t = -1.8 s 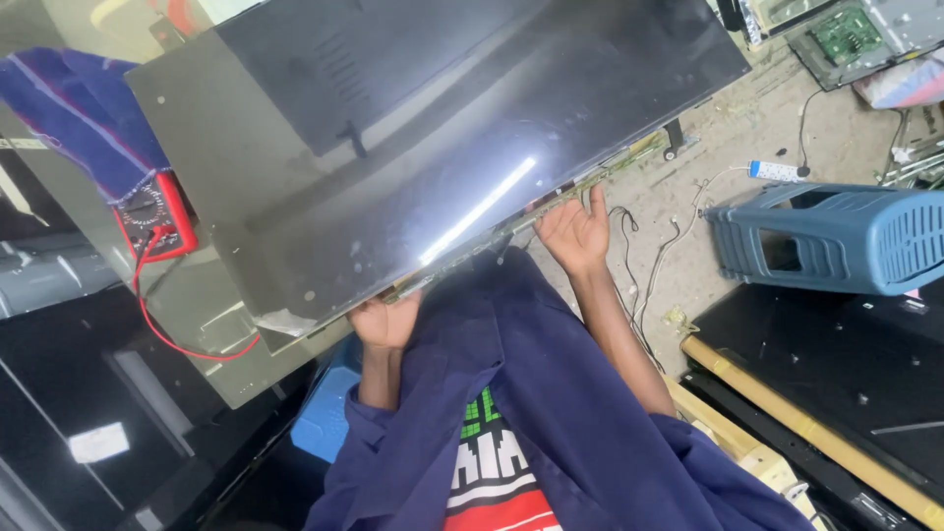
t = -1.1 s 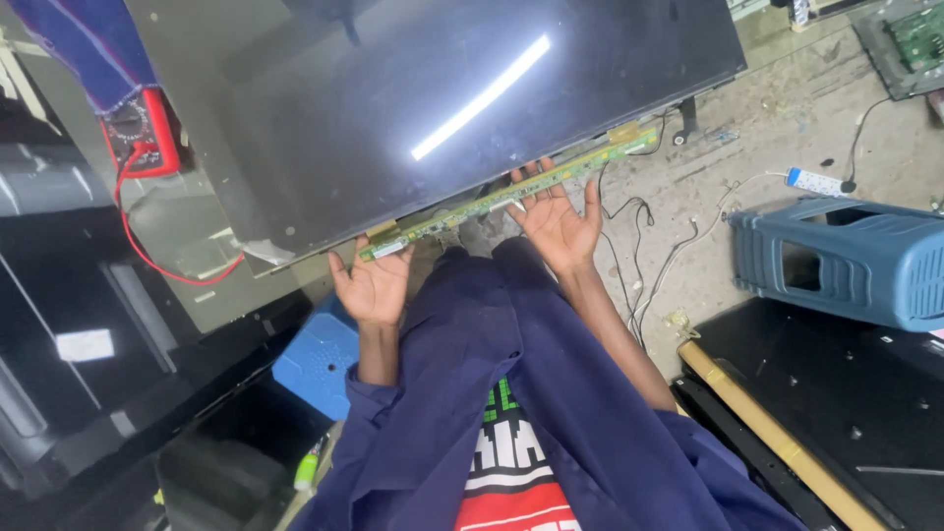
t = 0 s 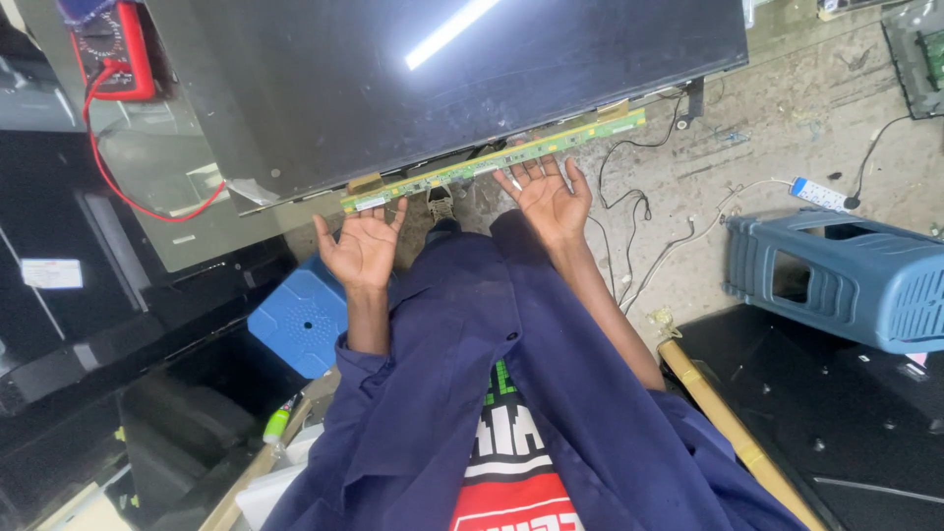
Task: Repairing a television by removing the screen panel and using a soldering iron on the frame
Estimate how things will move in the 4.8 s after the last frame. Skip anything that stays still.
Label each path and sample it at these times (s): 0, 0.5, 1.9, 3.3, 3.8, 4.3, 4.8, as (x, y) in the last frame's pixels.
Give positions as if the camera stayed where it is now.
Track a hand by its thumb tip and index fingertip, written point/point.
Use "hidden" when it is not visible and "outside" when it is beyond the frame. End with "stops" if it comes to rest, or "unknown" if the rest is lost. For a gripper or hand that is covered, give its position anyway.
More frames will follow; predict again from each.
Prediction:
long green circuit board strip: (494, 161) (496, 162) (477, 147) (464, 151) (481, 145) stops
left hand: (312, 217)/(348, 186) (335, 216)/(351, 189) (359, 188)/(368, 186) (373, 184)/(376, 184) (410, 190)/(411, 188) (446, 204)/(448, 196) (445, 211)/(451, 202)
right hand: (570, 164)/(545, 149) (568, 164)/(546, 155) (601, 112)/(597, 116) (555, 135)/(549, 132) (530, 151)/(530, 150) (525, 161)/(522, 160) (574, 220)/(567, 217)

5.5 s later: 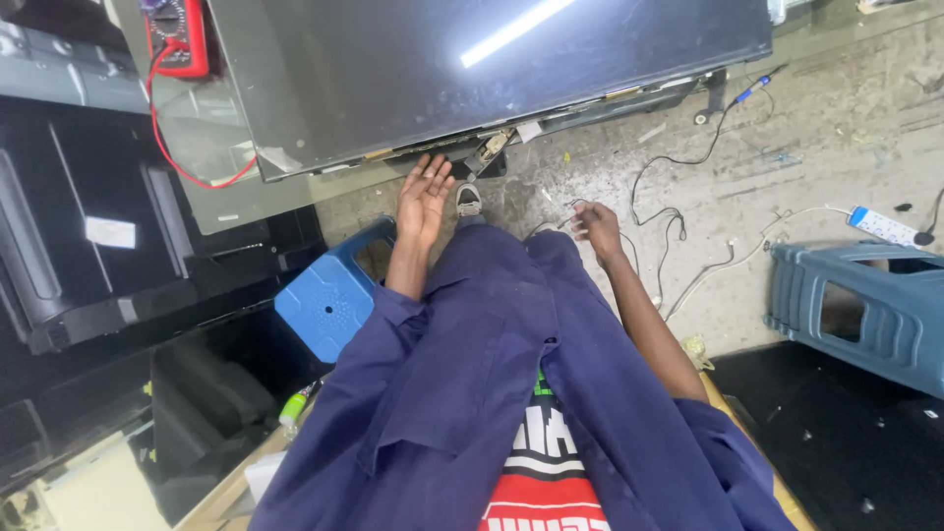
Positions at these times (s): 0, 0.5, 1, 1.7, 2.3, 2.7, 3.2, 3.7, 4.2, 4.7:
small circuit module with grey bracket: (490, 149) (492, 148) (496, 170) hidden hidden hidden hidden hidden hidden hidden
left hand: (433, 177)/(430, 156) (436, 182)/(420, 148) (437, 185)/(424, 146) (435, 186)/(422, 146) (434, 188)/(425, 153) (434, 185)/(425, 154) (419, 197)/(419, 167) (426, 202)/(441, 183) (446, 203)/(463, 203) (469, 165)/(483, 157)
right hand: (578, 209)/(575, 208) (489, 162)/(489, 164) (488, 186)/(498, 193) (440, 161)/(459, 170) (457, 163)/(452, 146) (500, 157)/(493, 152) (491, 137)/(485, 142) (500, 143)/(492, 147) outside outside

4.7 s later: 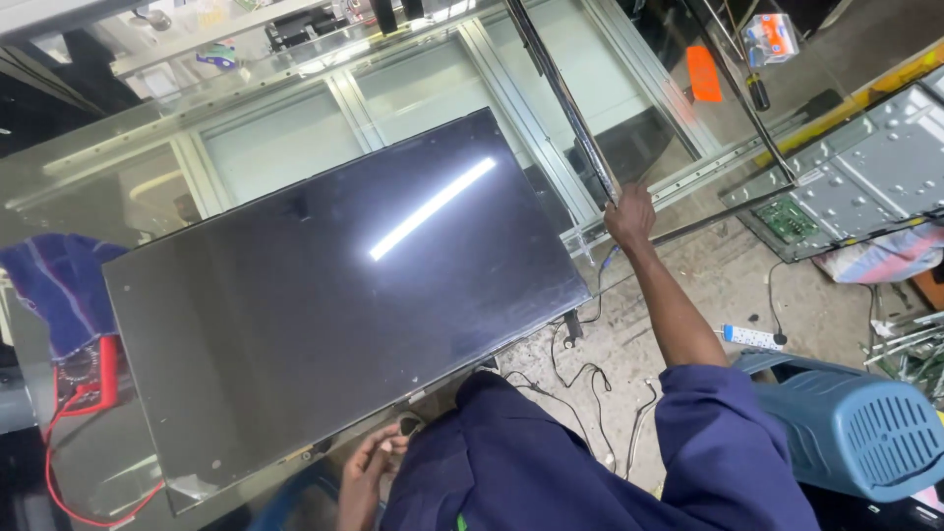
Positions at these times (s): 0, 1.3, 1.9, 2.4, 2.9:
black rectangular TV bezel frame: (578, 133) (392, 505) (366, 470) (394, 400) (397, 400)
left hand: (387, 442)/(399, 428) outside (119, 485)/(91, 462) (156, 439)/(125, 421) (170, 439)/(140, 420)
right hand: (611, 204)/(625, 194) (600, 502)/(595, 487) (558, 385)/(551, 381) (562, 336)/(555, 323) (560, 334)/(550, 319)

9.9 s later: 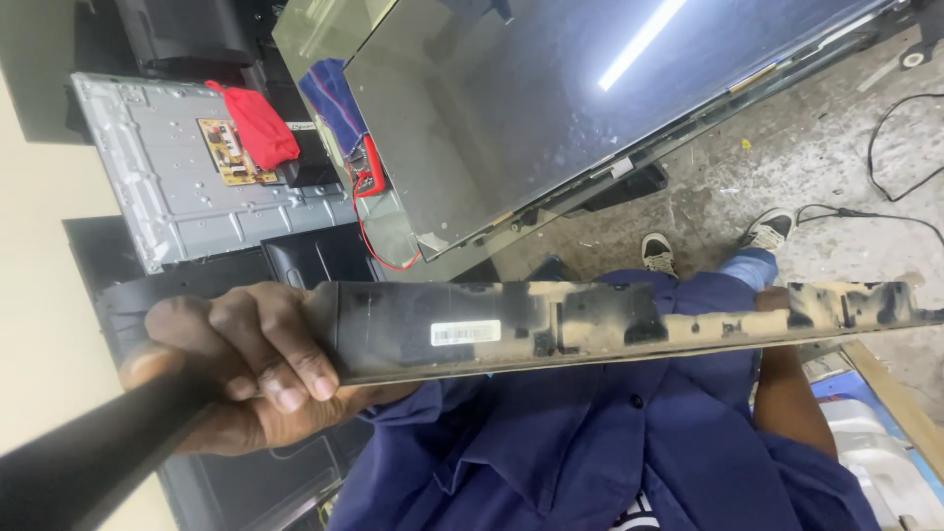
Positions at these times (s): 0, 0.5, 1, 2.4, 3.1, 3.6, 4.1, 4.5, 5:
black rectangular TV bezel frame: (561, 324) (566, 325) (564, 296) outside outside outside outside outside hidden
left hand: (159, 425)/(204, 389) (206, 401)/(194, 358) (236, 329)/(279, 311) outside outside outside outside outside unknown
right hand: (774, 262)/(767, 264) (734, 272)/(726, 263) (755, 330)/(744, 329) outside outside outside outside outside outside

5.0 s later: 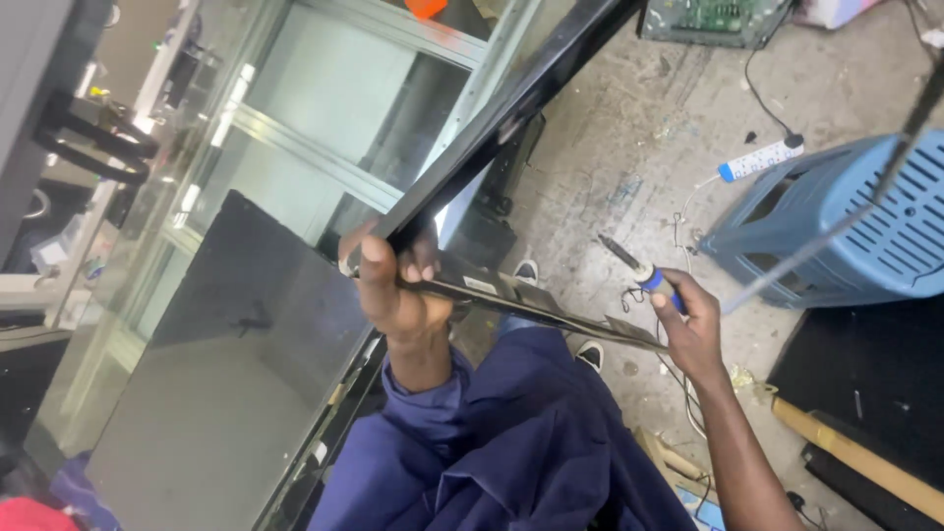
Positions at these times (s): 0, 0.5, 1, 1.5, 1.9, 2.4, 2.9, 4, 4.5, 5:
black rectangular TV bezel frame: (524, 302) (415, 452) (411, 510) (423, 520) (420, 526) (427, 525) (441, 514) (446, 500) (447, 517) (446, 504)
blue and grey soldering iron: (646, 276) (561, 397) (559, 479) (556, 489) (554, 482) stops
left hand: (374, 235)/(391, 234) (132, 390)/(235, 428) outside outside outside outside outside outside outside outside
right hand: (655, 286)/(650, 269) (576, 416)/(577, 384) (580, 502)/(580, 462) (581, 504)/(579, 471) (579, 500)/(577, 470) (579, 496)/(579, 470) (583, 499)/(579, 466) (583, 496)/(578, 464) (587, 499)/(577, 465) (585, 491)/(579, 460)

